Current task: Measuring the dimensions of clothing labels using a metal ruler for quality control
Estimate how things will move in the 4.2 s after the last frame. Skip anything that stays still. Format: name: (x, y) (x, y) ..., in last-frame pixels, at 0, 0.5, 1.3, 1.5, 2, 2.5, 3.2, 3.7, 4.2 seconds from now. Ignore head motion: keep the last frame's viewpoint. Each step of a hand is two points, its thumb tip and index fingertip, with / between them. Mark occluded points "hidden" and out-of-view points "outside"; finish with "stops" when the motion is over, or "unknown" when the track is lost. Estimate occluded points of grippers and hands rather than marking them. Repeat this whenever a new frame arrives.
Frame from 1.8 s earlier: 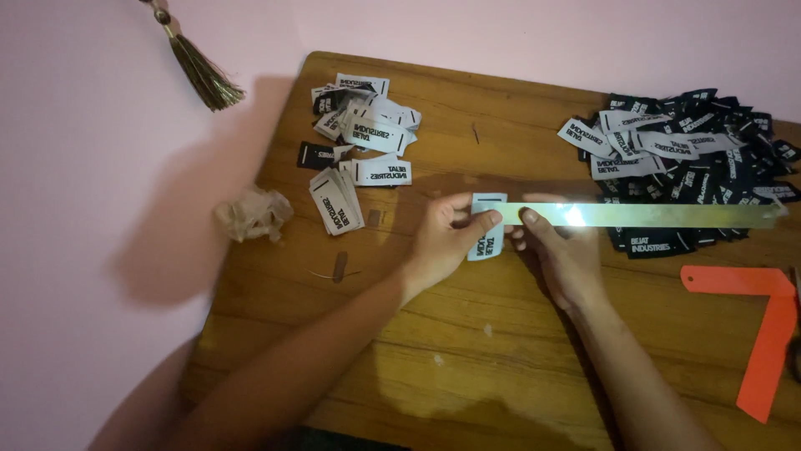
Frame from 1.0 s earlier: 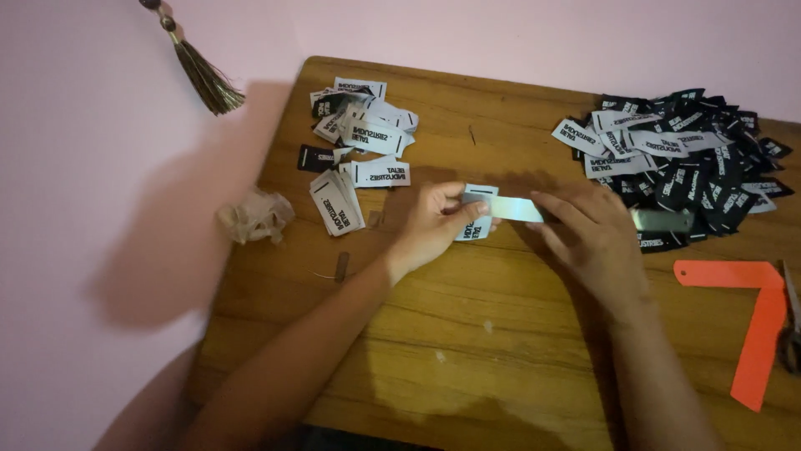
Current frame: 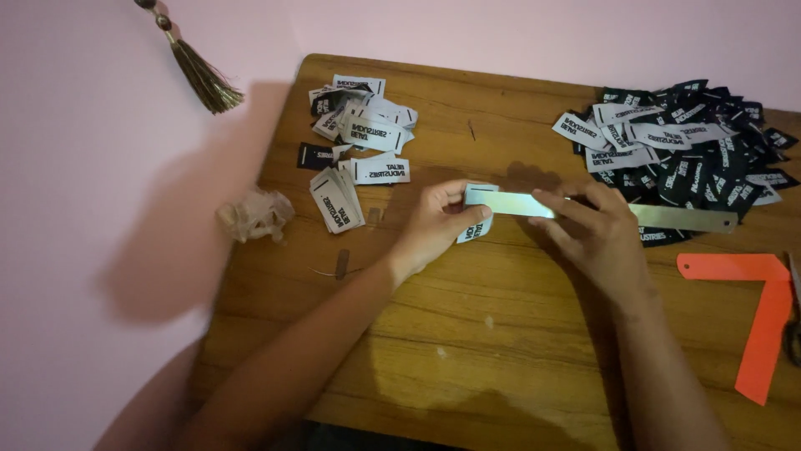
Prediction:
left hand: (496, 213)/(495, 187) (485, 213)/(492, 181) (486, 217)/(496, 182) (487, 217)/(497, 186) (466, 173)/(487, 193) (470, 167)/(498, 194) (478, 162)/(473, 202) (466, 175)/(475, 198) (483, 187)/(488, 188)

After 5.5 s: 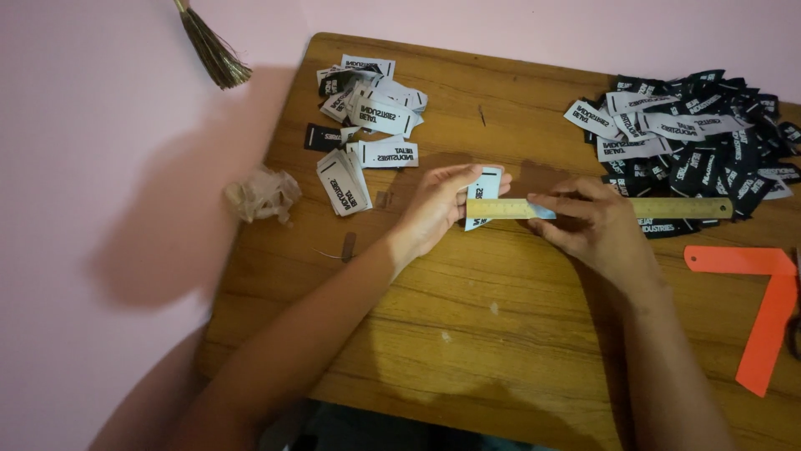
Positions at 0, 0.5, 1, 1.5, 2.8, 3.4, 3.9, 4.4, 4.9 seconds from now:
white clothing label: (483, 197) (483, 197) (485, 194) (482, 190) (481, 185) stops
left hand: (482, 165)/(501, 169) (480, 163)/(502, 167) (480, 159)/(507, 164) (477, 157)/(503, 160) (474, 153)/(501, 154) (472, 150)/(499, 153) (471, 151)/(497, 153) (466, 148)/(494, 150) (469, 155)/(485, 154)

